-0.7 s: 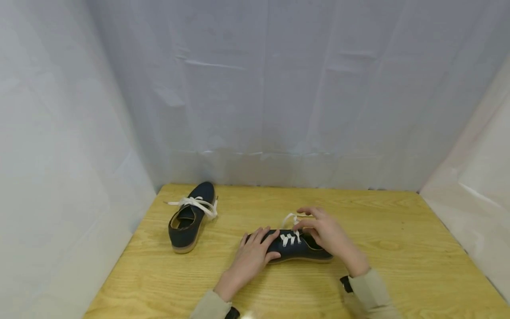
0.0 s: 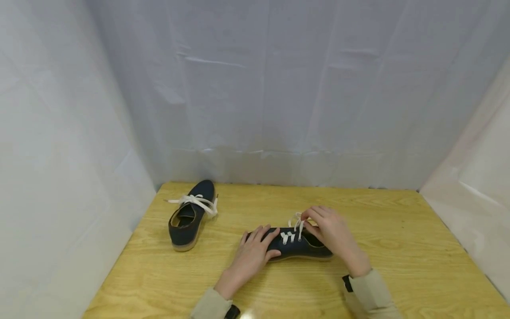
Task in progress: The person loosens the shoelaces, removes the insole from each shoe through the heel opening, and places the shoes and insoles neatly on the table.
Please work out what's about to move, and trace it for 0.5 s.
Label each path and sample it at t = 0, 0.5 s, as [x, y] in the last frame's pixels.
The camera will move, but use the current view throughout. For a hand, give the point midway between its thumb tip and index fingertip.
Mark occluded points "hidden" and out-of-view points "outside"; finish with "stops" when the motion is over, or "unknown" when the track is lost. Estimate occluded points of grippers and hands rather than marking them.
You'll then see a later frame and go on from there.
right hand: [294, 219] [307, 203]

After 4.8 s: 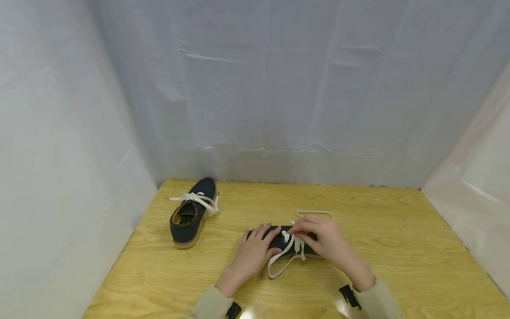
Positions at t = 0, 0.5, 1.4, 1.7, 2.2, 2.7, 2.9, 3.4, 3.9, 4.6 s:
right hand: [285, 232] [300, 231] [311, 235] [309, 238] [304, 232] [305, 235] [308, 238] [324, 233] [323, 231] [316, 225]

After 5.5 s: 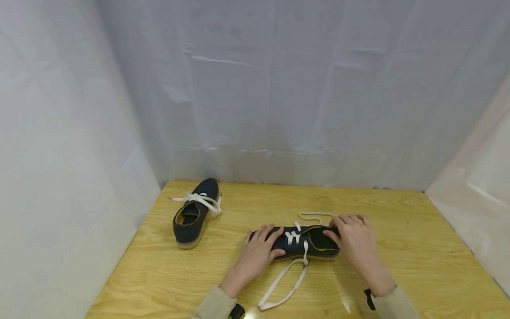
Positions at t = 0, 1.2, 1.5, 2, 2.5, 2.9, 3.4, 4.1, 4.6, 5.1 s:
black insole: [322, 239] [340, 239] [343, 239] [346, 240] [349, 239] [352, 240] [360, 237] [362, 236] [361, 233] [358, 230]
right hand: [320, 228] [338, 228] [332, 227] [333, 228] [335, 229] [338, 228] [345, 226] [347, 225] [348, 222] [345, 219]

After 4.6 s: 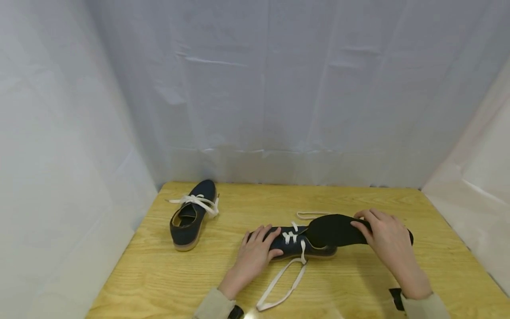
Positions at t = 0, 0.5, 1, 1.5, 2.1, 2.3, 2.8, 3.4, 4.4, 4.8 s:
black insole: [358, 231] [355, 228] [346, 229] [342, 230] [338, 229] [336, 229] [336, 230] [345, 224] [360, 222] [365, 224]
right hand: [344, 221] [342, 218] [336, 219] [336, 219] [331, 215] [329, 215] [330, 214] [341, 209] [356, 208] [360, 210]

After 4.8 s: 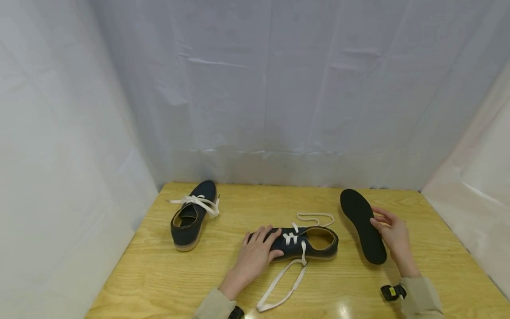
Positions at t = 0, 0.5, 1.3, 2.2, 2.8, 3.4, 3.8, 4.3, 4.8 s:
black insole: [365, 225] [370, 228] [376, 230] [378, 232] [379, 232] [378, 236] [377, 236] [376, 235] [376, 231]
right hand: [360, 211] [365, 214] [372, 216] [374, 219] [376, 220] [372, 225] [365, 226] [366, 238] [364, 234]

